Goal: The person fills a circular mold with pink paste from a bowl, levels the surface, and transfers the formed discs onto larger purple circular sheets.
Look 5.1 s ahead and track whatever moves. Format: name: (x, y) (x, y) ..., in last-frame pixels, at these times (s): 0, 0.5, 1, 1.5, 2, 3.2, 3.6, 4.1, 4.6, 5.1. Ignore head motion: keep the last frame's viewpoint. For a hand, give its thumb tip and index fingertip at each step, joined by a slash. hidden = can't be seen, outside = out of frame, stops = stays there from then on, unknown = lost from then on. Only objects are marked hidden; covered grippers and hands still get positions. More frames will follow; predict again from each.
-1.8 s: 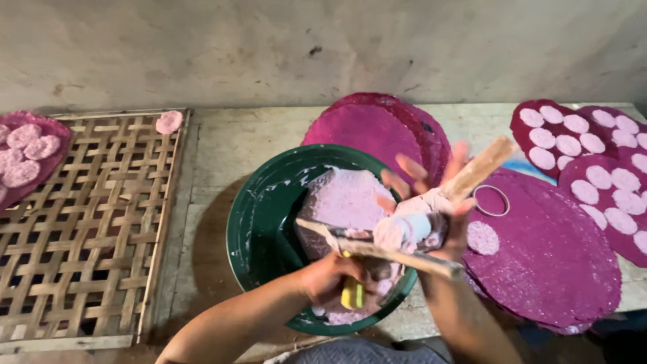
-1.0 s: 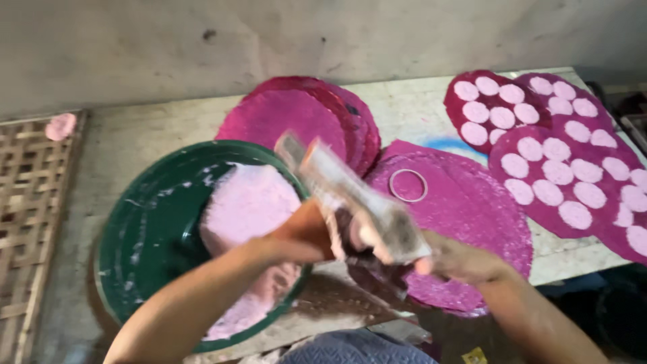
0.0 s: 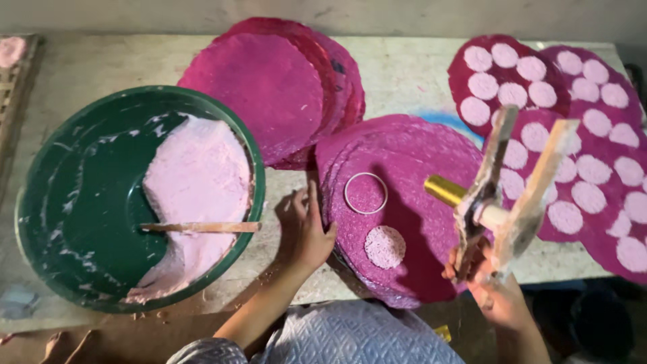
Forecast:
wooden dough press with brass nozzle: (490, 212) (481, 222) (391, 217) (360, 193) (371, 179) (387, 183) (506, 224) (449, 225) (213, 360) (73, 249)
white ring mold: (366, 193) (370, 202) (360, 208) (360, 208) (360, 208) (360, 208) (374, 209) (370, 177) stops
left hand: (335, 225)/(314, 184) (362, 227)/(362, 173) (307, 128)/(364, 121) (282, 132)/(298, 138) (301, 121)/(316, 128) (323, 156)/(347, 138) (370, 235)/(378, 172) (392, 281)/(422, 221) (194, 343)/(217, 327) (22, 278)/(67, 259)
right hand: (481, 279)/(465, 241) (470, 285)/(458, 252) (440, 226)/(410, 257) (395, 201)/(407, 238) (404, 191)/(407, 209) (427, 214)/(414, 226) (529, 274)/(475, 253) (460, 304)/(453, 281) outside (188, 180)/(171, 179)

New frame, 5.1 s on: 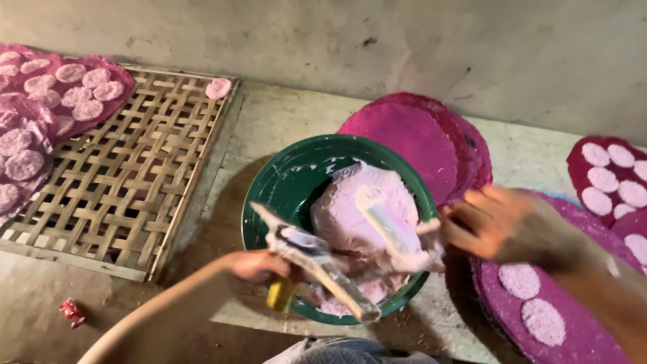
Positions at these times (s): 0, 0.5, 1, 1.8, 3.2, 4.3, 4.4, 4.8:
wooden dough press with brass nozzle: (329, 258) (271, 203) (267, 203) (316, 220) (300, 192) (281, 157) (274, 156) (458, 278)
wooden spatula: (369, 250) (372, 246) (368, 224) (351, 221) (319, 163) (334, 222) (364, 246) (335, 273)
left hand: (292, 275)/(319, 266) (285, 221)/(272, 185) (280, 217)/(266, 182) (322, 244)/(322, 199) (316, 201)/(303, 166) (292, 182)/(287, 162) (290, 187)/(289, 172) (419, 317)/(428, 292)
right hand: (456, 218)/(444, 215) (406, 251)/(389, 236) (396, 233)/(378, 225) (375, 230)/(386, 235) (372, 224)/(364, 195) (370, 261)/(364, 238) (383, 273)/(377, 245) (557, 270)/(547, 200)

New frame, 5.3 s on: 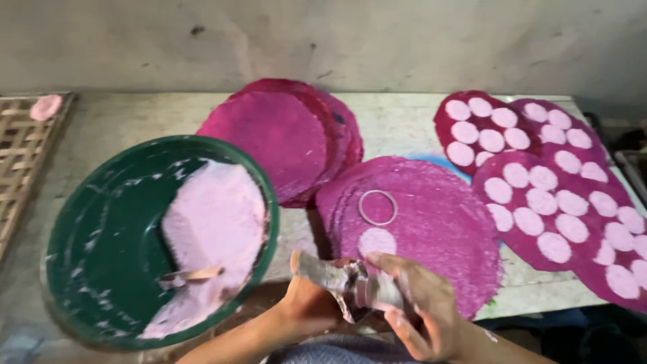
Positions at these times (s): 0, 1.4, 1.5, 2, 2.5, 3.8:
wooden dough press with brass nozzle: (359, 288) (443, 215) (429, 216) (380, 225) (377, 201) (357, 203)
white ring mold: (378, 207) (355, 228) stops
left hand: (358, 302)/(364, 279) (350, 247)/(354, 220) (355, 220)/(349, 183) (298, 183)/(321, 150) (301, 161)/(315, 151) (290, 154)/(305, 153)
right hand: (389, 306)/(388, 260) (450, 273)/(421, 243) (447, 269)/(411, 253) (461, 254)/(439, 267) (431, 214)/(424, 230) (395, 214)/(393, 246)

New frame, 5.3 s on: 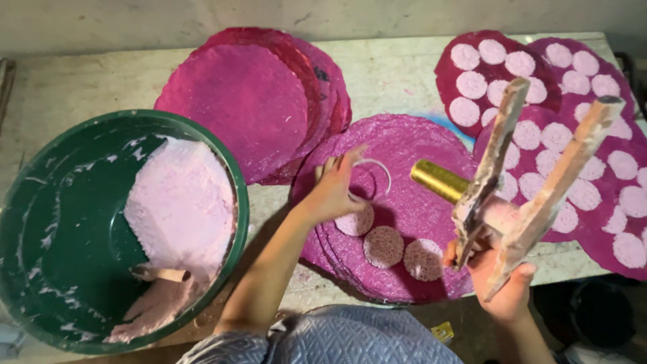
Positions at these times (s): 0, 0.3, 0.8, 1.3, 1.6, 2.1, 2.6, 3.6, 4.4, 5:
wooden dough press with brass nozzle: (495, 212) (467, 202) (381, 159) (374, 162) (368, 151) (375, 156) (370, 151) (555, 256) outside (66, 264)
white ring mold: (370, 180) (367, 175) (361, 181) (361, 181) (361, 181) (361, 181) (361, 181) (400, 159) (386, 150) (386, 150)
left hand: (368, 208)/(361, 148) (378, 175)/(367, 123) (304, 111)/(321, 106) (301, 124)/(317, 119) (297, 107)/(313, 109) (305, 110)/(322, 109) (303, 94)/(323, 97) (427, 194)/(427, 126) outside (29, 302)/(72, 288)
right hand: (536, 271)/(465, 221) (508, 249)/(450, 238) (425, 165)/(434, 206) (407, 165)/(426, 201) (401, 160)/(406, 177) (407, 160)/(413, 186) (403, 164)/(405, 185) (566, 308)/(536, 249) outside (119, 229)/(89, 212)

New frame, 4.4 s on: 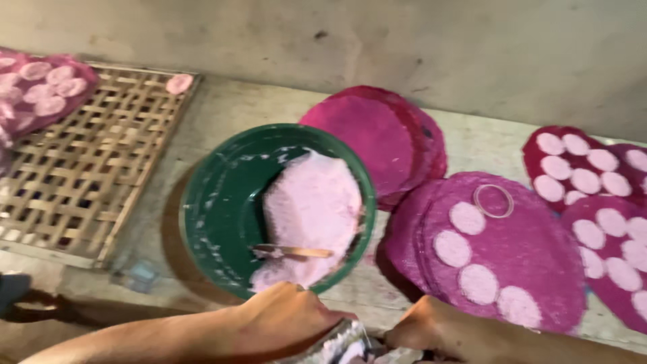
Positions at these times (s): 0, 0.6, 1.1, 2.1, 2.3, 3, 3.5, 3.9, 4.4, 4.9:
wooden dough press with brass nozzle: (356, 347) (263, 216) (208, 174) (231, 184) (260, 196) (261, 180) (249, 155) (257, 149) (273, 153) (364, 258)
wooden spatula: (293, 251) (293, 251) (269, 239) (302, 262) (291, 208) (272, 192) (275, 180) (298, 191) (288, 258) (288, 258)
left hand: (317, 330)/(335, 325) (235, 236)/(259, 236) (222, 192)/(221, 172) (239, 196)/(232, 160) (255, 220)/(261, 180) (264, 201)/(266, 170) (251, 170)/(245, 129) (256, 169)/(245, 126) (265, 180)/(274, 178) (357, 270)/(369, 257)
right hand: outside/(416, 359) (339, 191)/(336, 172) (291, 242)/(287, 236) (333, 274)/(326, 267) (309, 217)/(309, 211) (284, 210)/(280, 194) (277, 211)/(282, 198) (302, 218)/(304, 202) (311, 227)/(327, 184) (448, 285)/(466, 223)

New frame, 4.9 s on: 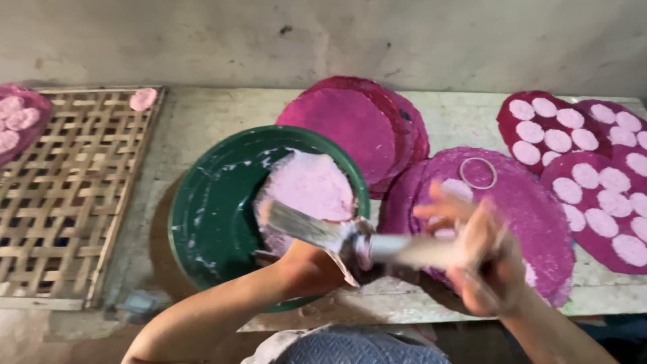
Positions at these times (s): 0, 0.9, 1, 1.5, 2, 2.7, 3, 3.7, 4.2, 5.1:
wooden dough press with brass nozzle: (369, 248) (595, 231) (606, 235) (577, 222) (558, 215) (493, 205) (481, 194) (472, 192) (454, 194) (479, 184)
white ring mold: (478, 173) (478, 173) (478, 173) (478, 173) (434, 218) (436, 213) stops
stack of round purple sheets: (485, 222) (485, 222) (470, 224) (470, 226) (476, 211) stops
left hand: (362, 260)/(371, 244) (454, 156)/(446, 154) (426, 159)/(417, 160) (400, 205)/(390, 191) (436, 239)/(433, 190) (428, 154)/(454, 133) (416, 154)/(422, 142) (401, 146)/(414, 147) (389, 140)/(403, 142) (431, 166)/(434, 147)
right hand: (455, 261)/(465, 200) (606, 300)/(563, 253) (613, 300)/(573, 257) (580, 278)/(545, 250) (566, 265)/(527, 244) (544, 218)/(505, 249) (526, 200)/(512, 238) (504, 196)/(518, 235) (487, 201)/(490, 237) (534, 200)/(498, 224)

